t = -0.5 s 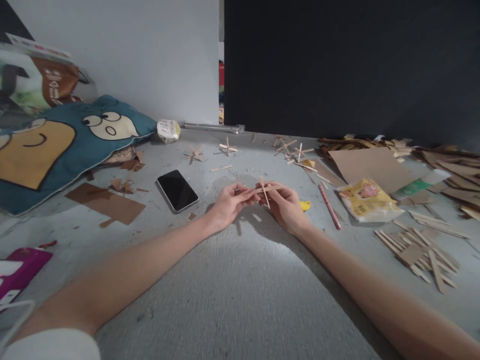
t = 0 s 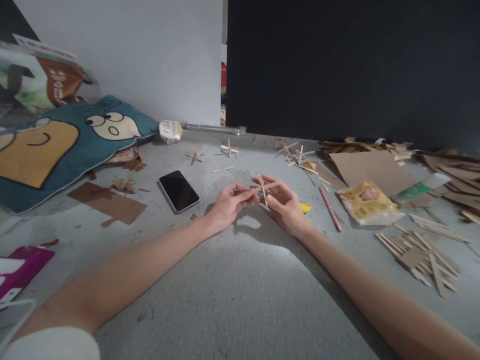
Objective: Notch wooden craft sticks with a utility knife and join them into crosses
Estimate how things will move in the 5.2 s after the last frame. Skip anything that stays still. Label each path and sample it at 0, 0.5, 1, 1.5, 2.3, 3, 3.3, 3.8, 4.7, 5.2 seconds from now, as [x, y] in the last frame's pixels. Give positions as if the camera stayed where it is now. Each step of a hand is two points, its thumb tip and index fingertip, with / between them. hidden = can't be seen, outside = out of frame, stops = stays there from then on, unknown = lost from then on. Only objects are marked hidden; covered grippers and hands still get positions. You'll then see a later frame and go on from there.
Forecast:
left hand: [257, 191]/[249, 197] [261, 196]/[258, 196] [262, 198]/[261, 198] [260, 196]/[262, 193] [257, 194]/[258, 192] [256, 191]/[251, 192] [257, 196]/[257, 194] [256, 196]/[256, 193] [260, 193]/[264, 186] [259, 192]/[262, 186]
right hand: [266, 198]/[261, 180] [269, 197]/[260, 182] [269, 197]/[259, 184] [264, 193]/[257, 181] [258, 204]/[255, 201] [259, 203]/[253, 202] [261, 199]/[265, 190] [266, 202]/[259, 199] [270, 198]/[265, 197] [261, 195]/[262, 191]

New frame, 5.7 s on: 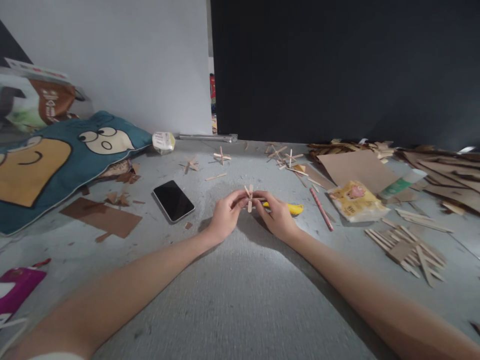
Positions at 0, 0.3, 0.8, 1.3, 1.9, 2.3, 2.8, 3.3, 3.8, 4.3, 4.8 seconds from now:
left hand: [249, 198]/[254, 194] [249, 197]/[253, 198] [248, 196]/[249, 197] [249, 196]/[246, 201] [245, 194]/[243, 198] [251, 195]/[248, 201] [252, 196]/[256, 197] [253, 203]/[257, 201] stops
right hand: [254, 202]/[250, 196] [253, 202]/[251, 203] [251, 205]/[251, 201] [250, 204]/[244, 208] [251, 204]/[243, 213] [253, 203]/[246, 210] [253, 205]/[247, 213] [259, 206]/[256, 197] [257, 206]/[252, 196] [258, 203]/[248, 194] [255, 205]/[248, 187]

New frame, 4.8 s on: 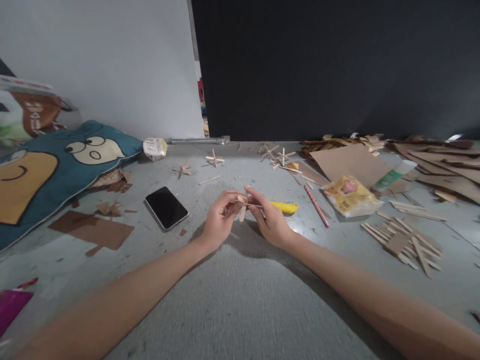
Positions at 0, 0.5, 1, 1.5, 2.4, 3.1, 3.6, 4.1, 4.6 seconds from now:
wooden craft stick cross: [245, 205] [246, 203] [242, 204] [243, 201] [247, 199] [250, 199] [252, 204] [255, 210] [255, 212]
left hand: [243, 202]/[247, 204] [246, 204]/[247, 203] [246, 203]/[246, 200] [243, 199]/[241, 194] [248, 203]/[247, 208] [249, 203]/[252, 213] [251, 209]/[252, 220] [251, 211]/[257, 221] [251, 215]/[257, 222]
right hand: [249, 207]/[241, 190] [250, 209]/[239, 195] [247, 207]/[236, 195] [249, 204]/[239, 195] [248, 199]/[252, 210] [249, 199]/[254, 213] [251, 203]/[254, 215] [256, 208]/[251, 221] [254, 209]/[252, 222]

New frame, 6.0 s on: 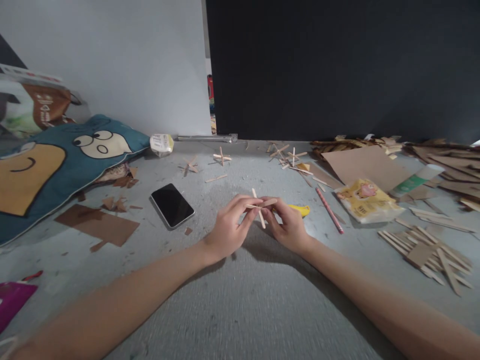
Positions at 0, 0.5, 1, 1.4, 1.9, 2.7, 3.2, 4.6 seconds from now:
wooden craft stick cross: [258, 207] [258, 209] [256, 211] [259, 207] [256, 211] [251, 212] [250, 213] [255, 216]
left hand: [258, 211]/[265, 205] [253, 208]/[263, 207] [251, 207]/[261, 210] [258, 206]/[258, 203] [258, 211]/[259, 209] [245, 209]/[252, 212] [239, 213]/[248, 217] [246, 213]/[257, 219]
right hand: [263, 210]/[258, 209] [262, 215]/[261, 203] [261, 216]/[260, 207] [262, 214]/[263, 206] [259, 214]/[260, 219] [254, 216]/[256, 223] [254, 217]/[254, 224] [259, 220]/[257, 228]

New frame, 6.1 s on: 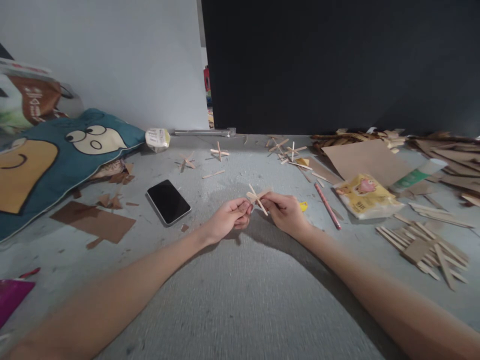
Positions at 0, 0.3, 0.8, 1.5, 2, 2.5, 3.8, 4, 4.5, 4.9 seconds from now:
wooden craft stick cross: [257, 199] [257, 200] [254, 199] [247, 205] stops
yellow utility knife: [303, 206] [303, 206] [303, 206] [303, 206] [303, 206] [303, 206] [270, 209] stops
left hand: [252, 201]/[246, 214] [253, 202]/[247, 215] [252, 202]/[250, 215] [250, 201]/[247, 216] [249, 203]/[247, 217] [248, 209]/[246, 217] [253, 213]/[250, 217] [249, 219]/[249, 220] stops
right hand: [262, 199]/[258, 209] [260, 201]/[255, 211] [257, 201]/[254, 211] [256, 210]/[247, 215] [256, 206]/[248, 208] [256, 210]/[246, 218] [275, 214]/[259, 204] stops

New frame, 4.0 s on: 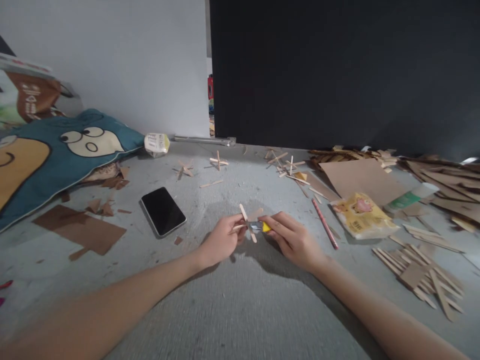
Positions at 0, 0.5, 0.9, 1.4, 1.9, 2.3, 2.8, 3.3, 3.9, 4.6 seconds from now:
left hand: [247, 235]/[247, 235] [246, 233]/[246, 235] [247, 233]/[248, 234] [247, 236]/[246, 235] [246, 237]/[245, 238] [246, 236]/[250, 237] [246, 234]/[250, 237] [245, 235]/[250, 236] [246, 234]/[251, 236] [248, 233]/[259, 234]

